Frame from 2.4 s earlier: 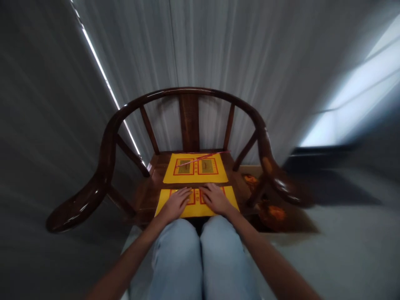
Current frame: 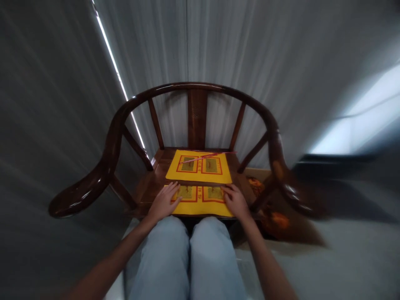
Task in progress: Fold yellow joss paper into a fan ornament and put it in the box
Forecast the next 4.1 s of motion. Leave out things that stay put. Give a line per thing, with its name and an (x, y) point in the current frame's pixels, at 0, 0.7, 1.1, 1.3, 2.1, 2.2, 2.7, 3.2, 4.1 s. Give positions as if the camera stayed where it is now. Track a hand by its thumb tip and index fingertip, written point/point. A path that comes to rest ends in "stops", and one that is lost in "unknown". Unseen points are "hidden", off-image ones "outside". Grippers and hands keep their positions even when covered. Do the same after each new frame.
right hand: (226, 192)/(220, 187) (227, 192)/(220, 187) (226, 192)/(220, 187) (226, 192)/(221, 187) (227, 192)/(221, 187) (227, 192)/(221, 187) (227, 192)/(221, 187) (227, 192)/(221, 187) (202, 180)/(201, 174)

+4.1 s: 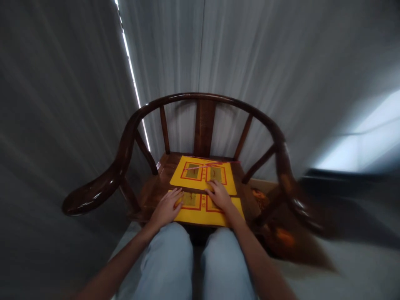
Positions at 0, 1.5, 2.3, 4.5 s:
yellow joss paper sheet with gold squares: (204, 173) (200, 159) (212, 172) (219, 201)
left hand: (181, 201)/(185, 192) (186, 179)/(187, 175) (194, 168)/(201, 172) (204, 189)/(200, 182)
right hand: (206, 187)/(205, 181) (213, 159)/(213, 162) (246, 180)/(241, 181) (238, 221)/(238, 208)

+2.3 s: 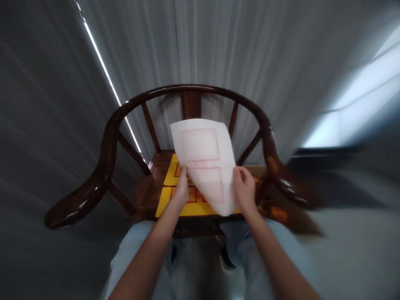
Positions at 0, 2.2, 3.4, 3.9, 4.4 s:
yellow joss paper sheet with gold squares: (204, 165) (213, 192) (201, 206) (204, 207) (195, 222)
left hand: (185, 164)/(193, 166) (197, 182)/(193, 176) (202, 185)/(188, 172) (190, 165)/(189, 160) (195, 175)/(194, 168)
right hand: (236, 168)/(232, 169) (232, 208)/(232, 196) (220, 190)/(228, 173) (202, 174)/(203, 170) (207, 172)/(208, 170)

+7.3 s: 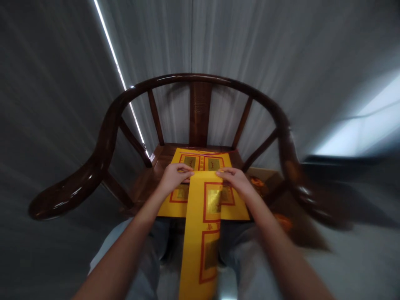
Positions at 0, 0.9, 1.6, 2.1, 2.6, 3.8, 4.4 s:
yellow joss paper sheet with gold squares: (203, 227) (208, 222) (210, 223) (203, 221) (204, 224) (216, 216) (210, 219)
left hand: (196, 173)/(193, 171) (201, 182)/(196, 182) (200, 171)/(197, 168) (195, 168)/(192, 166) (195, 169)/(193, 167) (210, 186)/(203, 183) (201, 169)/(201, 166)
right hand: (217, 173)/(217, 172) (222, 169)/(222, 170) (222, 170)/(222, 170) (211, 171)/(210, 174) (209, 177)/(207, 179) (219, 180)/(217, 179) (214, 182)/(211, 181)

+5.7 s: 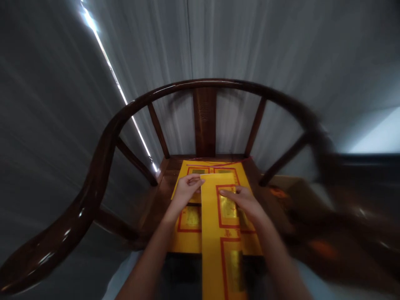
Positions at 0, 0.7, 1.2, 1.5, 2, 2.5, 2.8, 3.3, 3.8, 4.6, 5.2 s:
yellow joss paper sheet with gold squares: (221, 232) (222, 235) (222, 235) (223, 235) (223, 235) (223, 235) (223, 231) (216, 230) (221, 229) (229, 229) (228, 216)
left hand: (207, 179)/(202, 176) (206, 180)/(204, 174) (206, 178)/(203, 175) (206, 178)/(203, 175) (206, 180)/(202, 176) (206, 179)/(202, 177) (212, 192)/(208, 190) (210, 193)/(205, 191) (214, 194)/(208, 192) (219, 203)/(213, 203) (215, 194)/(210, 193)
right hand: (221, 189)/(219, 189) (221, 192)/(219, 189) (220, 193)/(219, 190) (221, 193)/(219, 190) (221, 193)/(219, 191) (222, 193)/(219, 190) (223, 190)/(222, 189) (227, 188)/(224, 189) (233, 182)/(229, 185) (238, 176)/(235, 180) (228, 188)/(226, 189)

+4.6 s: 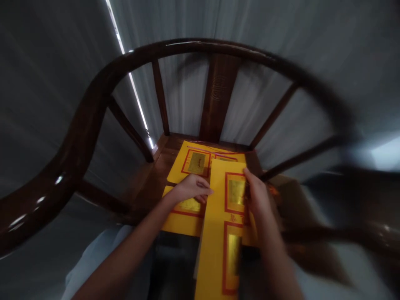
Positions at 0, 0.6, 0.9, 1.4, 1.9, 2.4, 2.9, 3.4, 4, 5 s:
yellow joss paper sheet with gold squares: (224, 218) (224, 206) (222, 202) (227, 204) (223, 202) (224, 188) (225, 189) (226, 187) (228, 174) (224, 165)
left hand: (218, 192)/(210, 191) (215, 182)/(209, 180) (214, 178)/(209, 177) (218, 199)/(212, 199) (212, 196)/(208, 196) (214, 193)/(210, 192) (213, 193)/(209, 193) (216, 205)/(209, 200) stops
right hand: (243, 168)/(238, 171) (231, 178)/(227, 179) (227, 182)/(226, 184) (235, 181)/(231, 185) (228, 191)/(226, 191) (232, 180)/(227, 179) (232, 189)/(229, 185) (232, 198)/(229, 194) (231, 186)/(230, 183) (225, 181)/(226, 177)

